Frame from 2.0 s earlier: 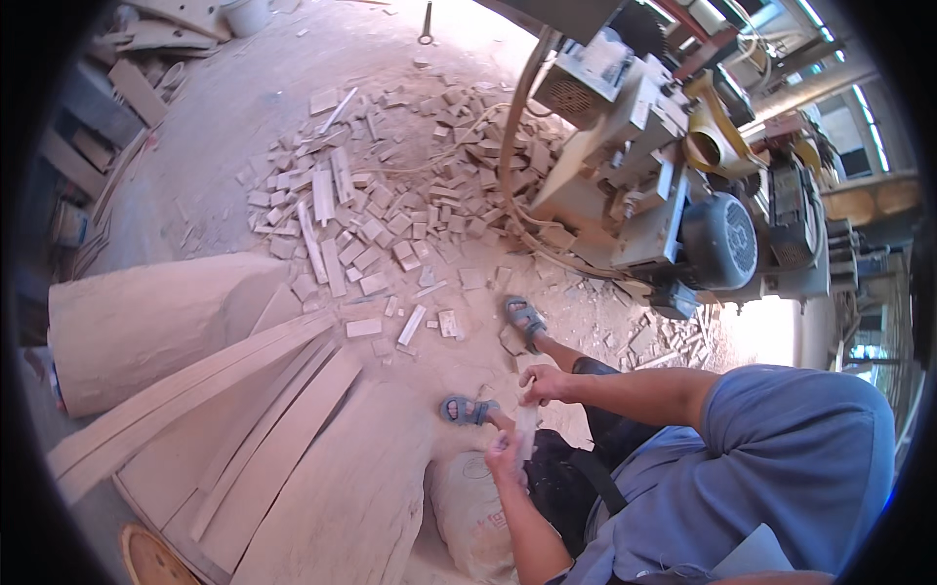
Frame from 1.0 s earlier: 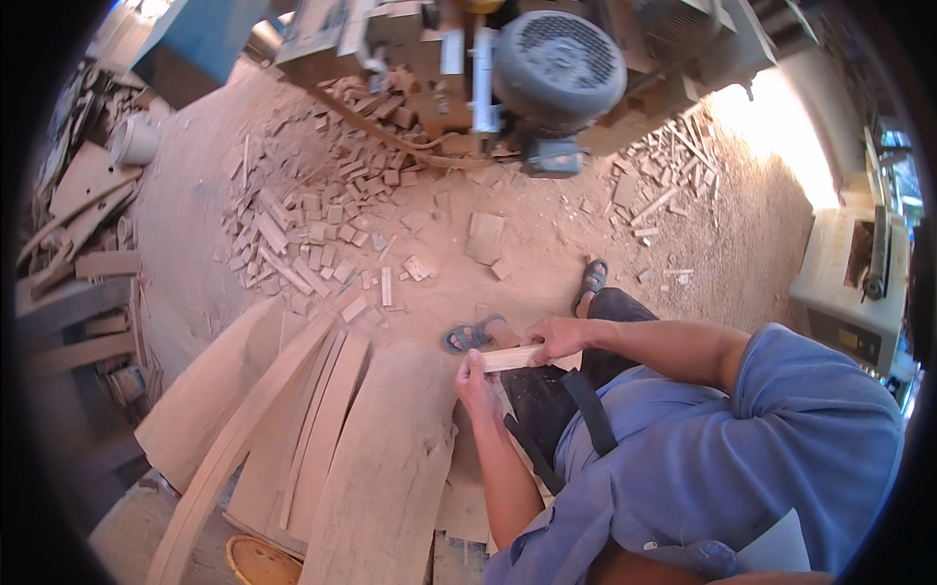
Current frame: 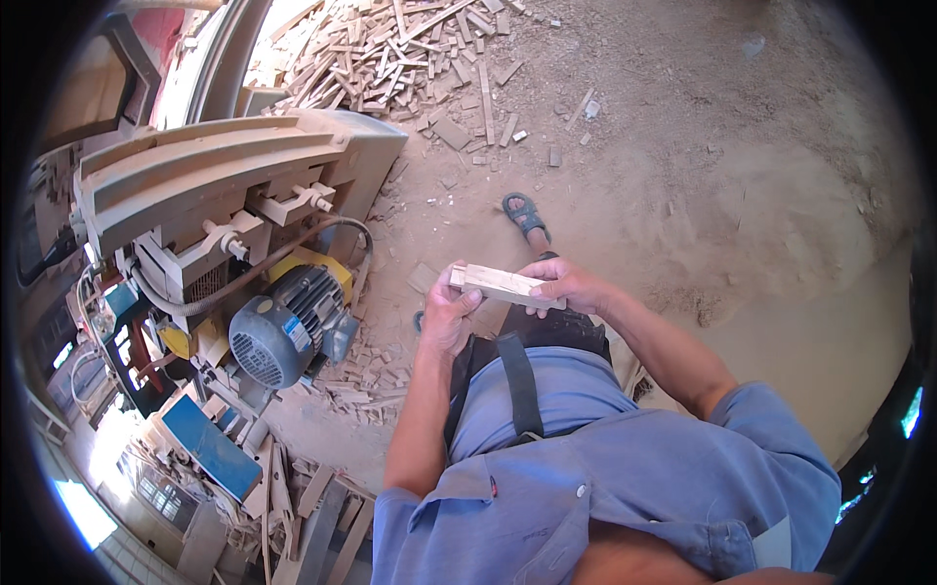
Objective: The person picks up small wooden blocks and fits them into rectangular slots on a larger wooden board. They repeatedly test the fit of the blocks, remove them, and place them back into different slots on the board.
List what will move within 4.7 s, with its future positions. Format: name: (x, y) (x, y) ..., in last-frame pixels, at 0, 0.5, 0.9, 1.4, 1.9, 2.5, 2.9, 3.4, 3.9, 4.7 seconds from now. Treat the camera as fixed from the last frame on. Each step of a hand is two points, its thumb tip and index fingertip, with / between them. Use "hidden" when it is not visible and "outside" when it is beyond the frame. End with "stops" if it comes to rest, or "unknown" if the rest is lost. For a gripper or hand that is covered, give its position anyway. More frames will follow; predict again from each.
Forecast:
short wooden block with tenon ends: (505, 285) (429, 368) (438, 401) (429, 384) (430, 377) (415, 394) (435, 280) outside outside hidden
longer plain wooden block: hidden hidden hidden hidden (361, 332) (419, 385) (507, 178) outside outside hidden
left hand: (479, 290)/(467, 262) (409, 375)/(404, 368) (425, 400)/(426, 394) (423, 382)/(424, 373) (421, 377)/(423, 368) (402, 388)/(397, 383) (405, 260)/(416, 248) outside outside unknown
right hand: (531, 295)/(515, 289) (438, 360)/(437, 346) (381, 347)/(379, 336) (342, 318)/(339, 310) (367, 331)/(366, 326) (436, 397)/(436, 381) (533, 222)/(526, 193) outside outside unknown

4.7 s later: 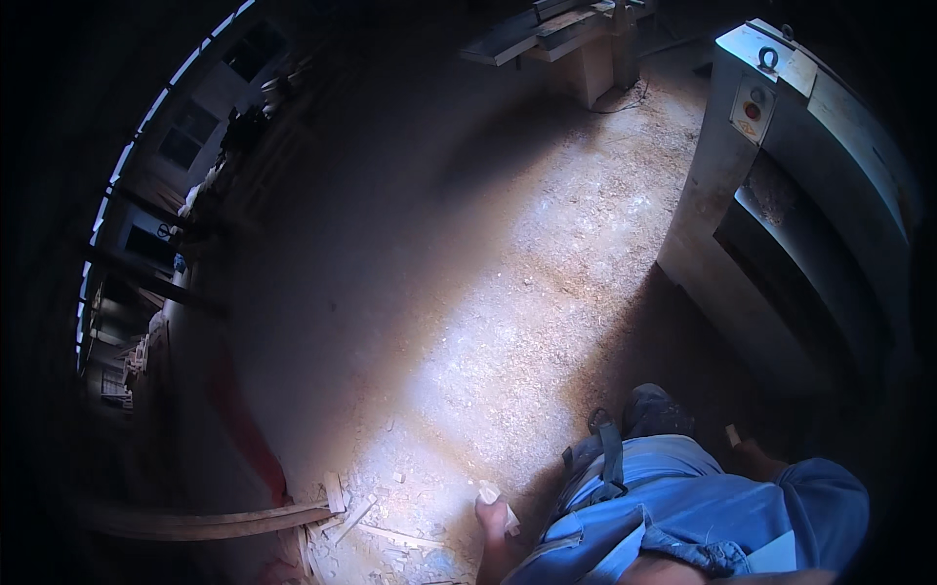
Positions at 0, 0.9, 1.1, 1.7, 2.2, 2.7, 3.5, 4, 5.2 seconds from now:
short wooden block with tenon ends: (498, 506) hidden hidden hidden (400, 38) (439, 5) outside hidden outside
longer plain wooden block: (733, 437) (485, 52) (489, 49) (494, 17) (492, 1) outside outside outside outside
left hand: (501, 494)/(493, 494) (413, 244)/(406, 254) (360, 171)/(352, 181) (392, 107)/(384, 116) (405, 34)/(401, 37) (440, 31)/(437, 36) outside outside outside
right hand: (737, 445)/(731, 450) (479, 60)/(479, 59) (477, 57)/(482, 53) (478, 26)/(486, 23) outside/(497, 1) outside outside/(529, 4) outside outside

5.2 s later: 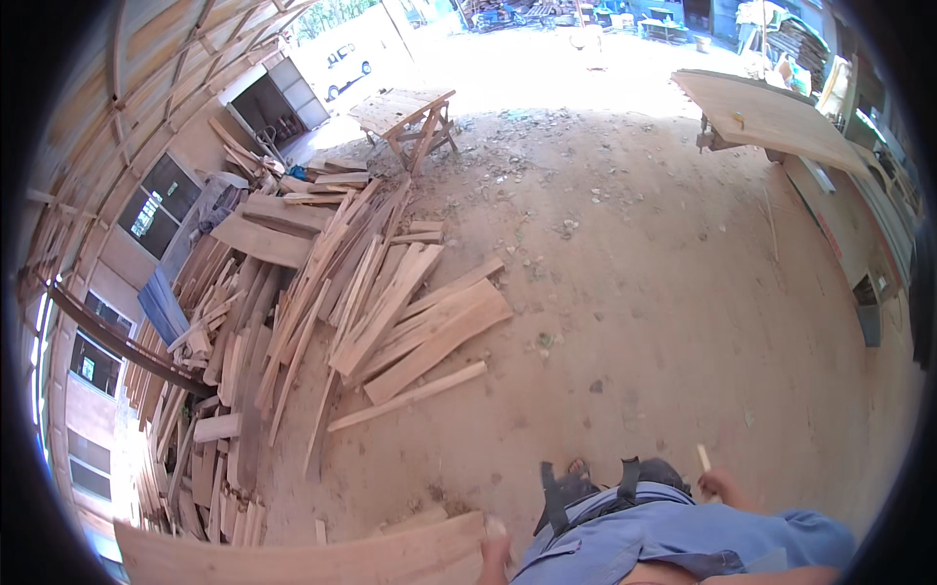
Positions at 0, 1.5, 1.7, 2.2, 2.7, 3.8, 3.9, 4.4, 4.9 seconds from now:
short wooden block with tenon ends: (496, 535) (416, 168) (404, 168) (384, 139) (383, 134) (381, 134) (382, 134) (382, 133) (398, 125)
longer plain wooden block: (706, 468) (507, 164) (457, 129) (404, 123) (401, 127) (398, 126) (398, 125) (404, 121) (411, 114)
left hand: (512, 535)/(500, 536) (420, 162)/(415, 170) (407, 162)/(404, 170) (386, 137)/(379, 141) (385, 133)/(379, 135) (384, 134)/(378, 135) (384, 134)/(378, 134) (385, 133)/(379, 134) (400, 122)/(395, 128)
right hand: (699, 487)/(698, 486) (505, 162)/(510, 162) (456, 127)/(459, 127) (404, 122)/(406, 121) (401, 125)/(403, 122) (399, 124)/(400, 121) (399, 124)/(400, 121) (405, 119)/(406, 115) (398, 123)/(400, 119)

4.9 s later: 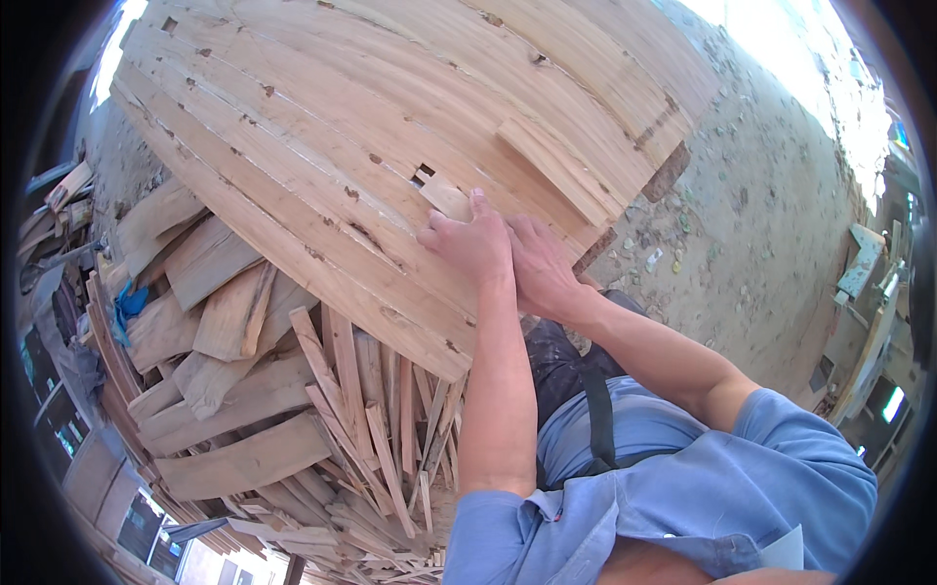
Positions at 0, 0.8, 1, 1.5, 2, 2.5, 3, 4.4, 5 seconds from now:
short wooden block with tenon ends: (451, 203) (449, 206) (448, 209) (448, 210) (461, 203) (462, 209) (457, 211) (468, 195) (463, 205)
left hand: (472, 194)/(435, 214) (448, 199)/(444, 200) (449, 206)/(446, 206) (455, 214)/(447, 220) (426, 211)/(402, 196) (439, 217)/(401, 183) (429, 216)/(394, 184) (423, 267)/(395, 246) (438, 211)/(409, 197)
right hand: (504, 267)/(494, 219) (556, 250)/(545, 227) (536, 226)/(525, 203) (479, 255)/(477, 204) (494, 250)/(474, 198) (507, 255)/(491, 206) (503, 267)/(504, 225) (521, 235)/(514, 207) (511, 248)/(509, 223)

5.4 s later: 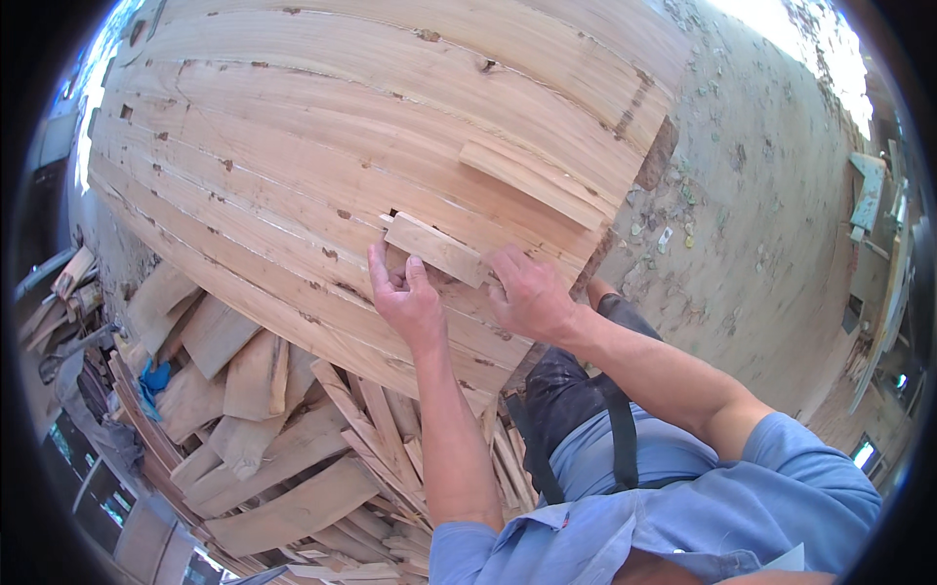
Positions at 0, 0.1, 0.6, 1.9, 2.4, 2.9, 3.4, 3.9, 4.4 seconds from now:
short wooden block with tenon ends: (436, 250) (435, 251) (481, 325) (795, 428) (776, 449) (765, 460) (781, 448) (820, 424) (869, 371)
left hand: (413, 256)/(372, 239) (412, 256)/(371, 239) (449, 303)/(398, 294) (739, 370)/(734, 357) (826, 383)/(827, 377) (816, 393)/(815, 388) (839, 383)/(839, 376) (854, 360)/(853, 360) (865, 333)/(862, 331)
right hand: (496, 289)/(490, 264) (495, 287)/(488, 263) (541, 353)/(531, 318) (789, 438)/(791, 433) (673, 493)/(663, 497) (763, 464)/(760, 466) (782, 448)/(777, 451) (820, 423)/(817, 425) (868, 374)/(866, 374)

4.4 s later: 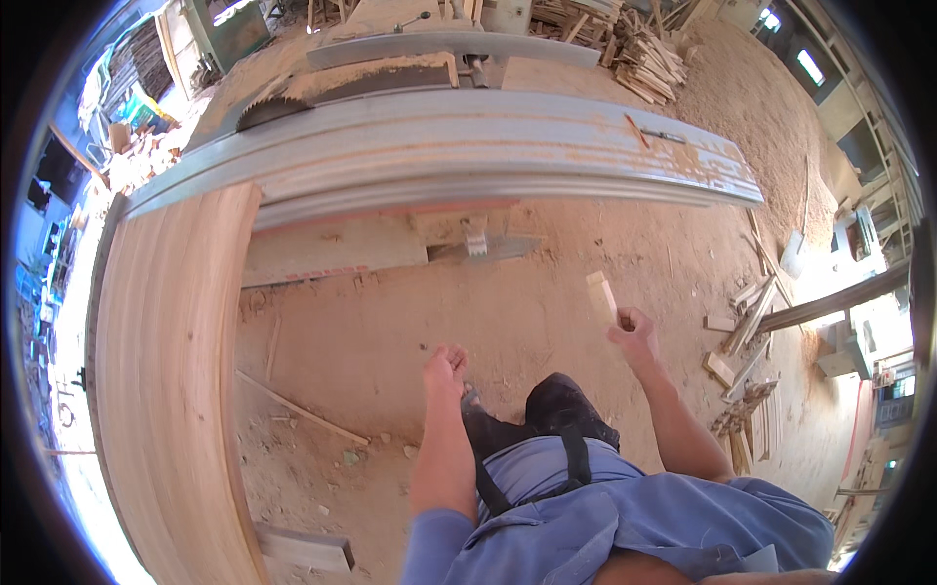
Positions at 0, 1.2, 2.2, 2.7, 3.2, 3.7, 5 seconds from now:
short wooden block with tenon ends: (603, 300) (436, 134) (352, 131) (313, 125) (304, 127) (317, 130) (306, 125)
left hand: (441, 346)/(446, 345) (472, 271)/(473, 272) (363, 140)/(346, 136) (319, 135)/(305, 130) (310, 136)/(296, 133) (326, 138)/(327, 122) (312, 130)/(298, 133)
right hand: (608, 328)/(615, 316) (450, 134)/(448, 137) (415, 127)/(417, 129) (473, 137)/(458, 126) stops

